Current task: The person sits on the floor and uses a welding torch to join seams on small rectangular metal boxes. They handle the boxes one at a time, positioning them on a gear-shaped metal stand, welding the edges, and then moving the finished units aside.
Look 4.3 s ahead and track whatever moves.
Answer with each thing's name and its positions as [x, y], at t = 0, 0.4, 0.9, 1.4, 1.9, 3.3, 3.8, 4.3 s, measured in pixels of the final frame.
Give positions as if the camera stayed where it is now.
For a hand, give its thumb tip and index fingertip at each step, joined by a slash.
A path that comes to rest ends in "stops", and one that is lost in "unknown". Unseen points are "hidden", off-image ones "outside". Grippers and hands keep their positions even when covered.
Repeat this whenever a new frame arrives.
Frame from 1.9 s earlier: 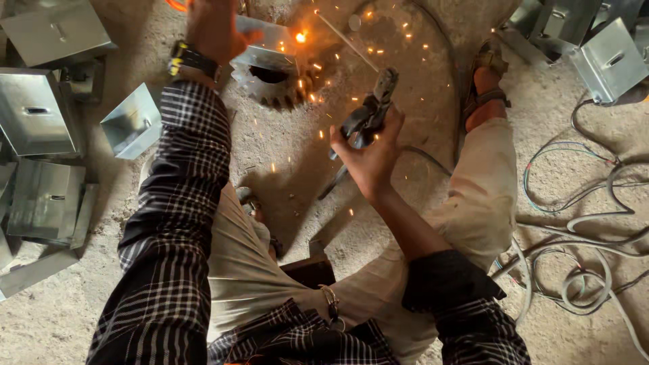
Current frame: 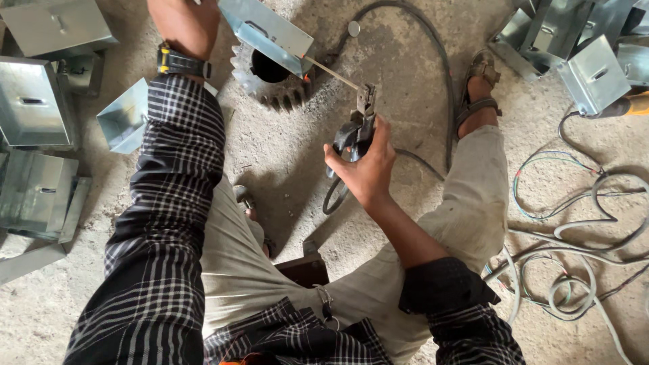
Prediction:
black welding electrode holder with rod: [358, 130] [358, 128] [357, 126] [367, 125] [365, 125] [358, 126] [357, 125] [384, 115]
small rectangular sheet-metal box: [267, 33] [267, 33] [267, 33] [264, 33] [276, 47] hidden [275, 55] [275, 55]
orange-armed safety glasses: hidden hidden hidden hidden [214, 19] hidden hidden outside
left hand: outside outside outside [237, 12]/[235, 13] [265, 33]/[266, 32] unknown
right hand: [327, 147]/[363, 115] [328, 146]/[362, 116] [328, 145]/[363, 115] [332, 138]/[382, 115] [331, 137]/[381, 114] [326, 140]/[370, 112] [323, 141]/[370, 114] [348, 121]/[401, 103]

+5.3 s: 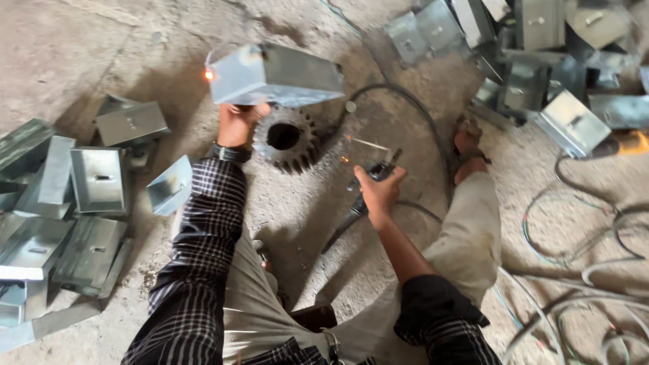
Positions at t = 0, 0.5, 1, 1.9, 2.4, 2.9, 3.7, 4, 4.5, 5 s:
black welding electrode holder with rod: [375, 177] [357, 183] [358, 176] [355, 175] [356, 171] [347, 165] [342, 166] [345, 162] [343, 167] [343, 167]
small rectangular sheet-metal box: [276, 77] [332, 137] hidden hidden hidden hidden hidden hidden hidden hidden
small rectangular sheet-metal box: [209, 171] [209, 171] [209, 171] [213, 176] [234, 132] [264, 119] [254, 123] stops
orange-armed safety glasses: [264, 93] [294, 86] [245, 144] [193, 205] [245, 146] [231, 140] [207, 129] [207, 128] [213, 128] [216, 129]
left hand: [270, 109]/[254, 81] [311, 133]/[323, 117] [390, 32]/[404, 22] [222, 188]/[211, 189] [231, 126]/[233, 128] [245, 111]/[227, 124] [187, 120]/[173, 121] [186, 114]/[173, 115] [193, 116]/[180, 113] [198, 115]/[181, 116]
right hand: [357, 167]/[386, 167] [336, 189]/[368, 177] [336, 184]/[371, 174] [335, 181]/[365, 166] [335, 176]/[367, 158] [323, 181]/[358, 152] [322, 181]/[348, 154] [322, 179]/[351, 150] [322, 183]/[350, 154] [322, 184]/[347, 155]

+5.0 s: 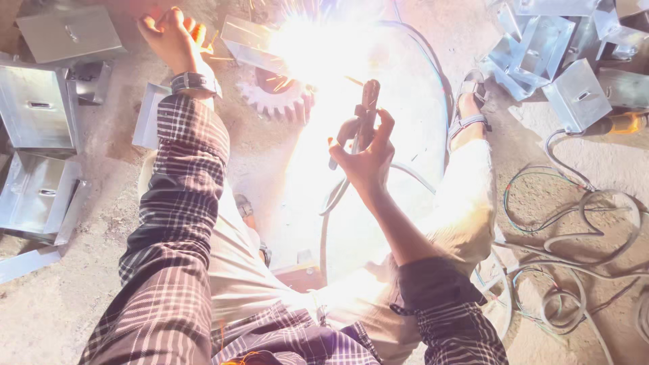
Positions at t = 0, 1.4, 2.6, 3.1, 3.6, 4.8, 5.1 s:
small rectangular sheet-metal box: [264, 48] [289, 57] [283, 61] [278, 59] [278, 59] [280, 76] [275, 57]
orange-armed safety glasses: [200, 36] hidden [220, 19] hidden hidden [217, 46] [222, 27]
left hand: [176, 12]/[153, 8] [280, 43]/[279, 40] [266, 61]/[280, 29] unknown

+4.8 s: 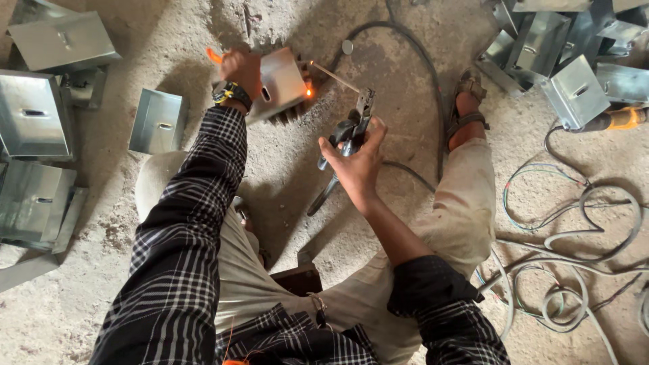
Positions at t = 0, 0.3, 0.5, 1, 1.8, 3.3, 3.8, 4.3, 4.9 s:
black welding electrode holder with rod: [352, 130] [351, 129] [351, 130] [350, 138] [349, 135] [352, 130] [353, 129] [354, 128] [366, 124]
small rectangular sheet-metal box: [276, 83] [270, 64] [267, 64] [268, 68] [268, 68] [283, 68] [281, 70] [281, 70] [283, 75]
orange-armed safety glasses: [215, 57] [219, 38] [224, 41] [193, 25] hidden [223, 32] [213, 28] [201, 24] [219, 34]
left hand: [262, 76]/[255, 60] [259, 65]/[260, 63] [263, 60]/[262, 60] [245, 27]/[239, 19] [216, 14]/[198, 8] [279, 50]/[277, 41] unknown
right hand: [321, 141]/[366, 120] [319, 142]/[365, 119] [320, 142]/[365, 119] [319, 152]/[360, 124] [321, 152]/[361, 123] [321, 139]/[369, 117] [322, 140]/[364, 118] [322, 140]/[366, 116] [337, 124]/[376, 118]

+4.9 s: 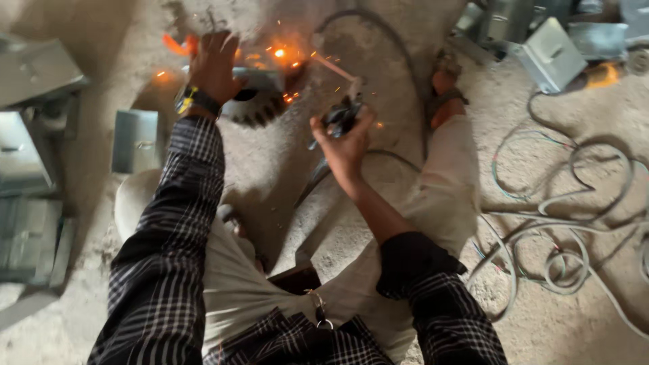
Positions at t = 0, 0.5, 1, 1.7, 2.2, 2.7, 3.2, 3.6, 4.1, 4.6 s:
black welding electrode holder with rod: [343, 115] [342, 118] [352, 123] [340, 122] [349, 115] [350, 113] [343, 104] [338, 107] [329, 108] [325, 110]
small rectangular sheet-metal box: [251, 77] [269, 72] hidden hidden hidden hidden hidden hidden hidden hidden
small rectangular sheet-metal box: [138, 141] [138, 141] [138, 141] [138, 141] [138, 141] [136, 134] [201, 40] [243, 46] stops
orange-armed safety glasses: [180, 45] [199, 17] [188, 90] [178, 158] [155, 174] [146, 173] [228, 85] [204, 74] [169, 58] [161, 53]
left hand: [243, 77]/[236, 42] [245, 65]/[254, 45] outside [212, 115]/[197, 112] [180, 149]/[158, 144] [169, 141]/[164, 144] [208, 47]/[213, 49] [249, 50]/[250, 54] [135, 28]/[118, 26] [123, 24]/[114, 27]
right hand: [314, 119]/[352, 108] [320, 114]/[357, 114] [327, 116]/[362, 118] [317, 122]/[355, 117] [328, 112]/[362, 100] [328, 112]/[362, 100] [317, 111]/[356, 91] [311, 118]/[350, 91] [299, 122]/[336, 90] [298, 124]/[330, 91]

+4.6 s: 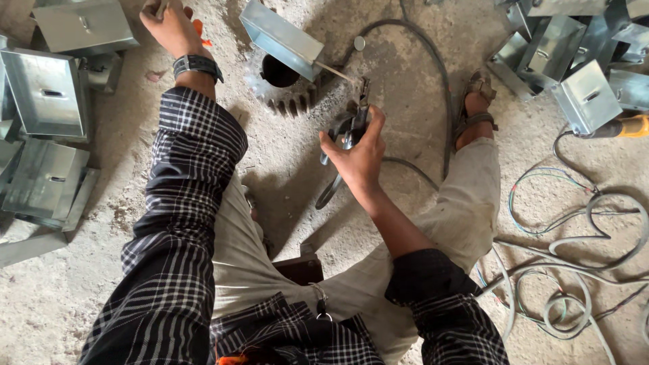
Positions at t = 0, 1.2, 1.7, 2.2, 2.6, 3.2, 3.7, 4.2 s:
black welding electrode holder with rod: [353, 124] [353, 123] [361, 122] [362, 122] [361, 123] [359, 122] [360, 117] [408, 134]
small rectangular sheet-metal box: [282, 40] [282, 40] [281, 46] [290, 62] [294, 64] [290, 69] stops
orange-armed safety glasses: [200, 32] hidden hidden [238, 37] [240, 22] [214, 5] outside [201, 44]
left hand: outside [207, 6]/[182, 0] [254, 19]/[248, 31] [286, 51]/[288, 47] [291, 48]/[295, 43] outside outside [248, 24]/[247, 20]
right hand: [323, 133]/[363, 106] [324, 137]/[361, 113] [330, 132]/[373, 115] [332, 129]/[376, 110] [326, 131]/[375, 112] [328, 133]/[373, 111] [328, 130]/[368, 111] [384, 129]/[440, 123]

